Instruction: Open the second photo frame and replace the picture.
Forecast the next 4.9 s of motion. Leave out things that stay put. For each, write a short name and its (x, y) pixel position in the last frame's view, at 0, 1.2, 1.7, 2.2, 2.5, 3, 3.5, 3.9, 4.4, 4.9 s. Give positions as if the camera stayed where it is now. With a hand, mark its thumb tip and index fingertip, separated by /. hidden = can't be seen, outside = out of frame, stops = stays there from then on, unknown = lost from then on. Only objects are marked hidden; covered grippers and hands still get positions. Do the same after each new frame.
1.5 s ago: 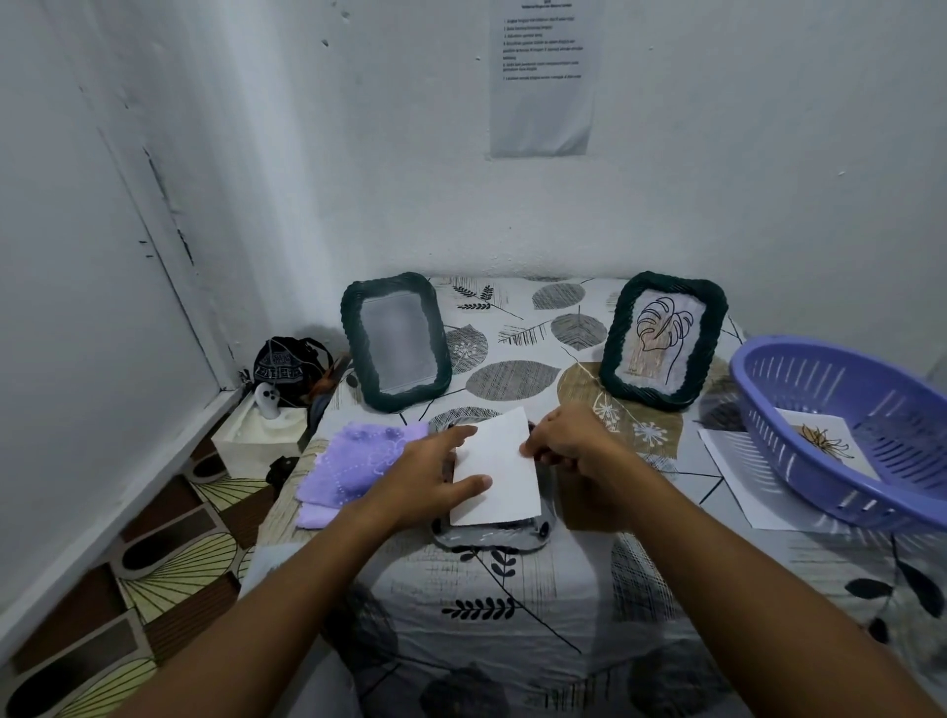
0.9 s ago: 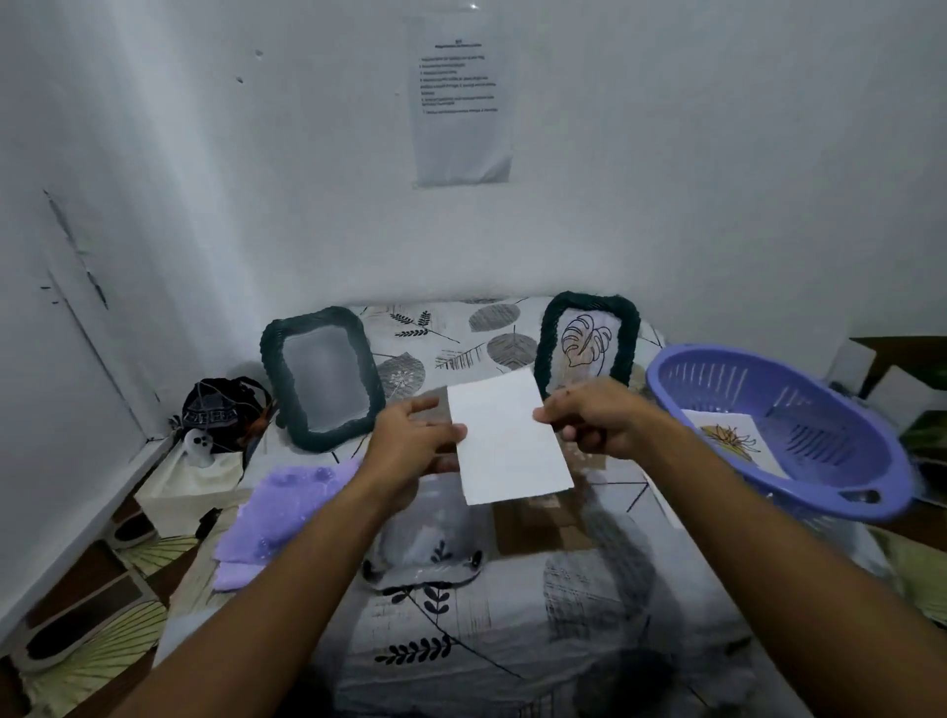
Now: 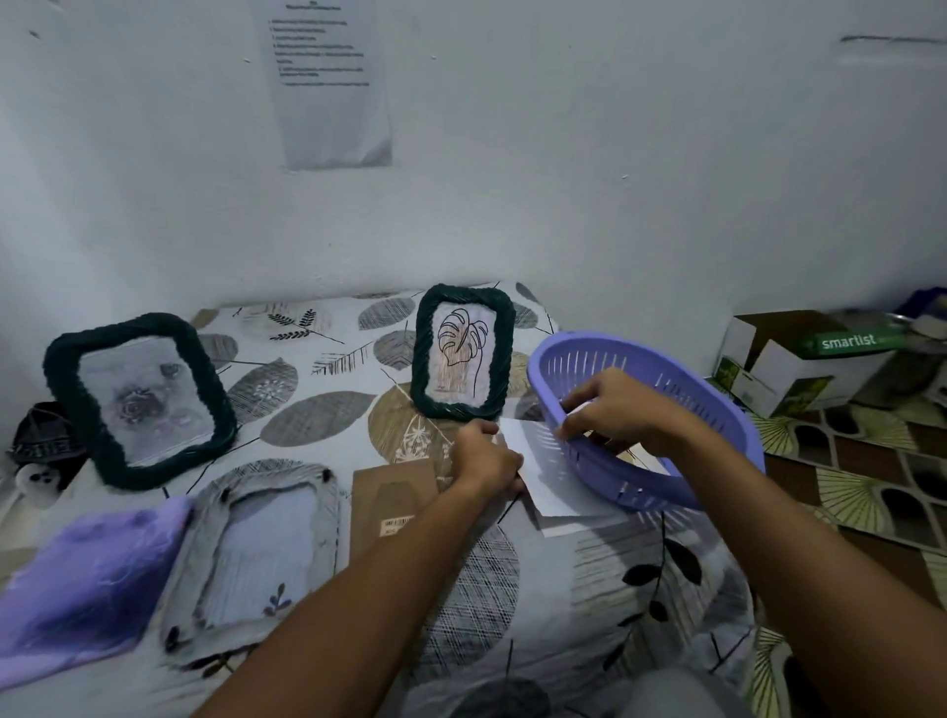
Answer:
flower drawing print: (639, 456) (605, 442) (598, 389) (444, 386) (287, 475) (220, 539) (213, 561) (204, 573) stops
left hand: (515, 462)/(502, 434) (561, 417)/(536, 391) (580, 352)/(586, 361) (433, 356)/(453, 354) (274, 444)/(296, 432) (233, 576)/(249, 500) (232, 603)/(248, 533) (221, 610)/(247, 529) (215, 619)/(251, 518) (213, 615)/(252, 519)
right hand: (562, 429)/(556, 420) (633, 449)/(648, 440) (608, 378)/(597, 378) (463, 375)/(455, 378) (358, 459)/(338, 437) (296, 516)/(282, 494) (278, 565)/(274, 515) (252, 614)/(280, 533) (284, 587)/(285, 517) (285, 594)/(281, 518)

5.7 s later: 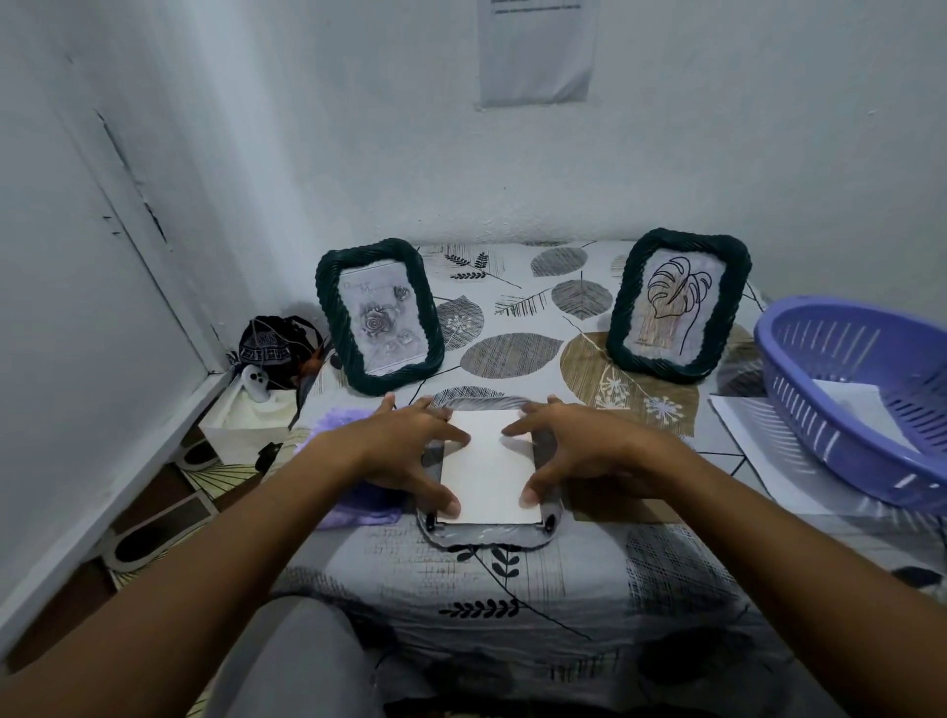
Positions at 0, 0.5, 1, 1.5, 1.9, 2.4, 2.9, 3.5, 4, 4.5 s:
flower drawing print: (488, 466) (494, 494) (494, 494) (494, 494) (494, 494) (494, 494) (494, 494) (494, 494) (494, 494) hidden
brown backing board with stand: (614, 496) (614, 496) (638, 455) (625, 416) (525, 446) (492, 455) (491, 453) (492, 452) (493, 455) (493, 463)
left hand: (459, 505)/(470, 431) (589, 377)/(594, 390) (596, 369)/(594, 392) (556, 342)/(565, 349) (458, 510)/(459, 440) (452, 529)/(470, 456) (452, 525)/(468, 447) (448, 522)/(465, 446) (446, 501)/(454, 446) (448, 516)/(456, 454)
right hand: (518, 490)/(500, 422) (668, 403)/(658, 418) (681, 437)/(670, 412) (652, 425)/(637, 382) (562, 456)/(541, 422) (528, 466)/(514, 435) stops

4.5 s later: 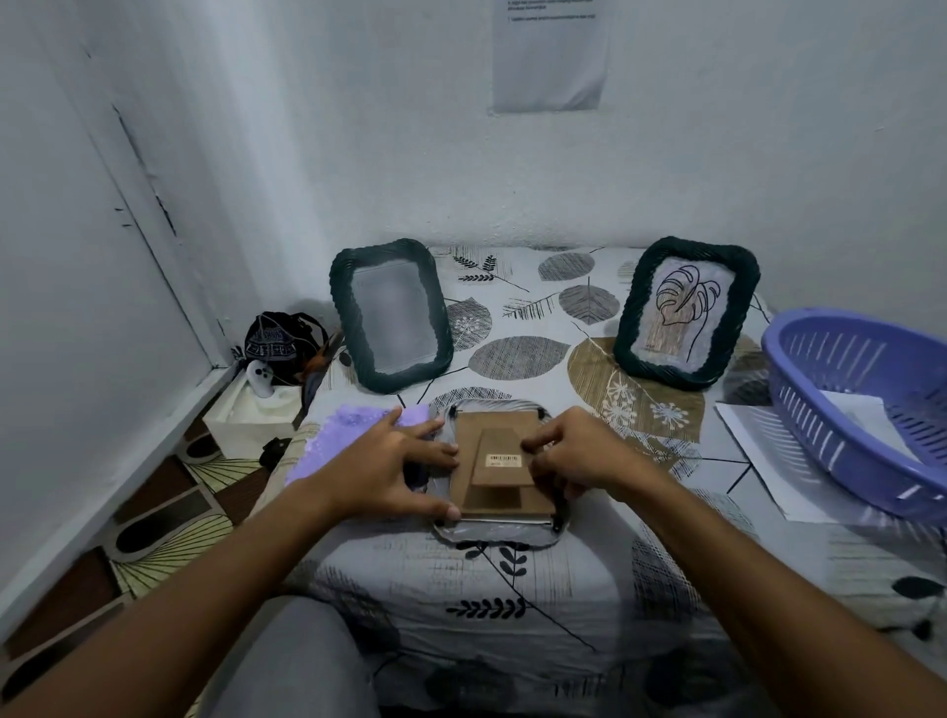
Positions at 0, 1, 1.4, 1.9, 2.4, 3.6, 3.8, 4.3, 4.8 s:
grey photo frame: (499, 474) (499, 474) (498, 473) (536, 478) stops
brown backing board with stand: (502, 463) (499, 468) (499, 467) (534, 473) (538, 475) stops
left hand: (458, 514)/(465, 454) (457, 475)/(458, 454) (437, 381)/(445, 395) (447, 388)/(455, 399) (497, 424)/(486, 403) (483, 421)/(494, 411) stops
right hand: (533, 465)/(519, 443) (524, 470)/(518, 447) (569, 431)/(561, 435) (598, 433)/(588, 432) (581, 423)/(581, 401) (581, 420)/(568, 410) stops

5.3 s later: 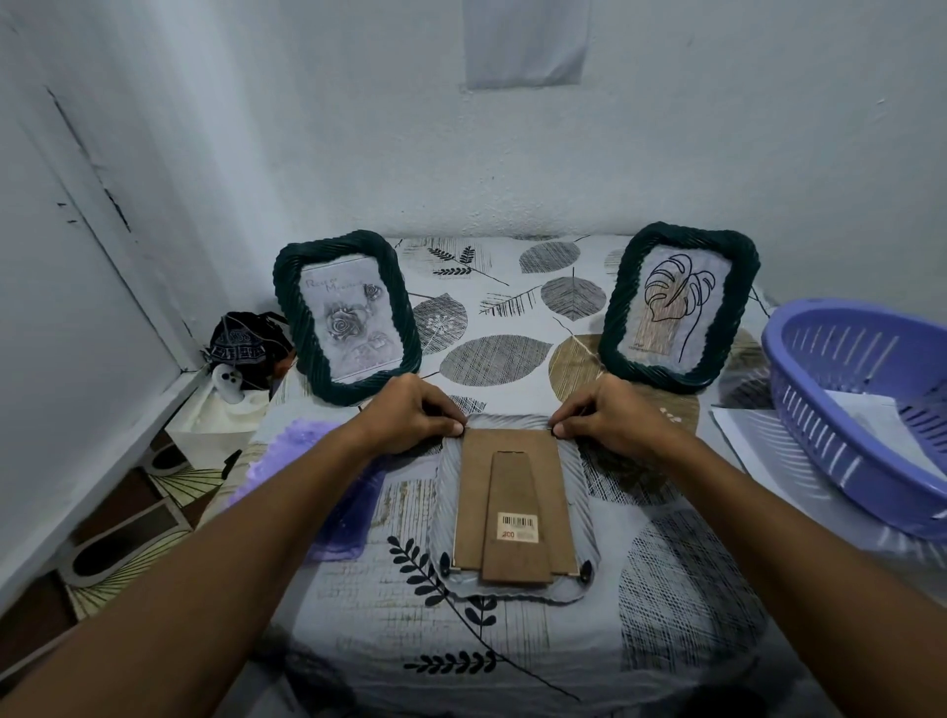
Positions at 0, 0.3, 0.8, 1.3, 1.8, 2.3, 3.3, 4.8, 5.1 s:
left hand: (459, 430)/(464, 420) (461, 429)/(464, 421) (459, 430)/(464, 419) (462, 428)/(465, 420) (461, 428)/(464, 419) (462, 428)/(465, 417) (460, 503)/(462, 488) (487, 599)/(453, 548) (485, 603)/(455, 548)
right hand: (553, 430)/(547, 422) (552, 430)/(547, 424) (502, 416)/(541, 411) (489, 424)/(538, 403) (533, 422)/(540, 424) (553, 430)/(546, 412) (586, 487)/(574, 473) (553, 592)/(567, 548) (553, 594)/(565, 549)

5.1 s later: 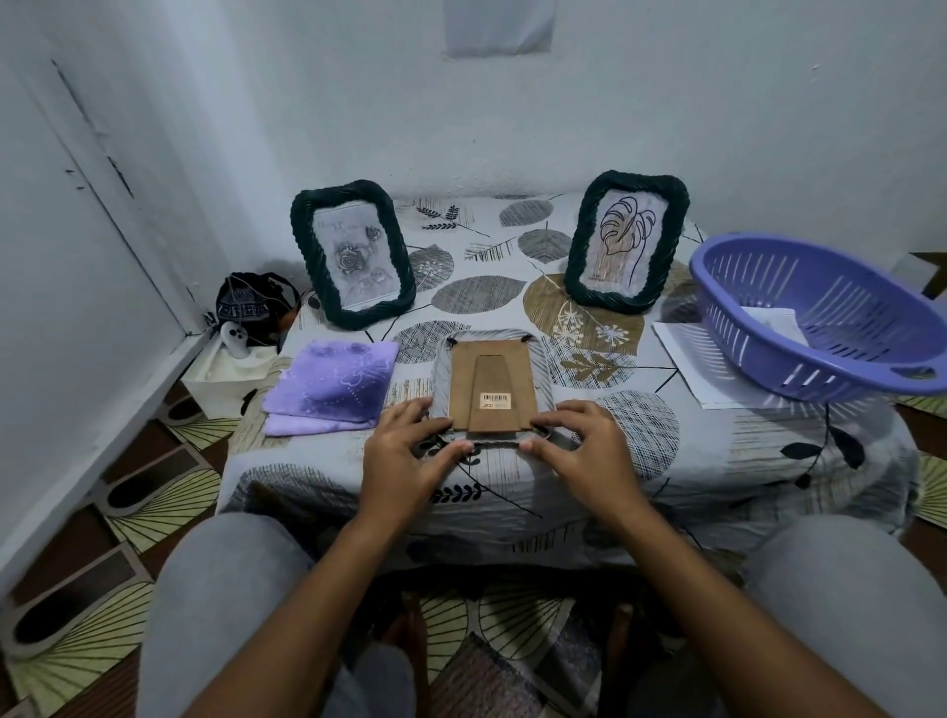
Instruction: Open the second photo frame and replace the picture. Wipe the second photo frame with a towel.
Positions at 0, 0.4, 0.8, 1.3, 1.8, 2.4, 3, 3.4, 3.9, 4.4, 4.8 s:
flower drawing print: hidden hidden hidden hidden hidden hidden (520, 308) (515, 324) (502, 329) (466, 336) (466, 336)
grey photo frame: (491, 391) (493, 390) (494, 388) (494, 388) (494, 357) (517, 319) (510, 339) (513, 357) (503, 361) (491, 368) (491, 368)
brown backing board with stand: (491, 388) (493, 387) (493, 386) (493, 386) (492, 358) (524, 329) hidden hidden hidden hidden hidden
left hand: (472, 446)/(449, 417) (475, 447)/(448, 419) (461, 413)/(442, 398) (458, 361)/(458, 363) (456, 353)/(453, 362) (517, 267)/(506, 285) (455, 307)/(487, 306) (444, 326)/(454, 347) (444, 348)/(452, 356) (426, 339)/(418, 329) (329, 412)/(297, 353)
right hand: (522, 440)/(532, 412) (521, 439)/(531, 413) (540, 400)/(546, 378) (569, 388)/(559, 369) (546, 366)/(547, 332) (531, 317)/(550, 274) (560, 316)/(551, 321) (560, 337)/(550, 348) (552, 342)/(556, 354) (512, 325)/(510, 320) (400, 346)/(403, 352)

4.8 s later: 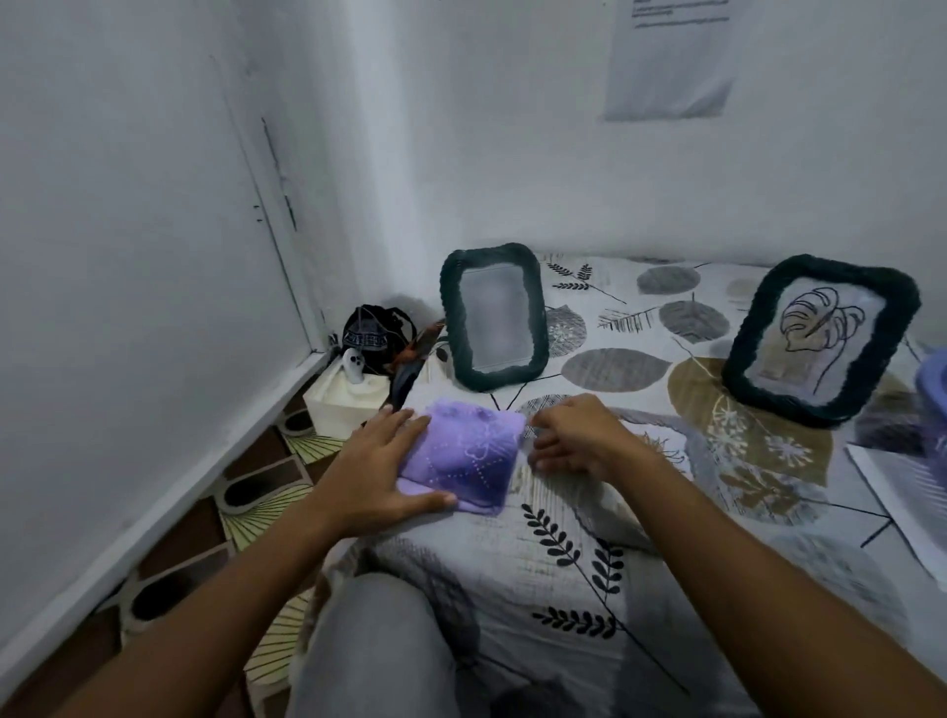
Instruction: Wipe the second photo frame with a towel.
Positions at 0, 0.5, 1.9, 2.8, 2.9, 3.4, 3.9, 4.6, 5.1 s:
purple towel: (462, 456) (456, 457) (660, 417) (671, 438) (675, 439) (684, 446) (654, 451) (671, 466) (663, 459)
left hand: (455, 495)/(425, 414) (442, 517)/(409, 415) (628, 542)/(594, 429) (623, 545)/(598, 431) (623, 547)/(592, 433) stops
right hand: (532, 426)/(533, 432) (496, 434)/(514, 441) (654, 403)/(680, 427) (612, 471)/(594, 424) (622, 473)/(603, 426) (596, 477)/(606, 423) (646, 465)/(623, 430) (661, 490)/(627, 434) (620, 466)/(631, 417)

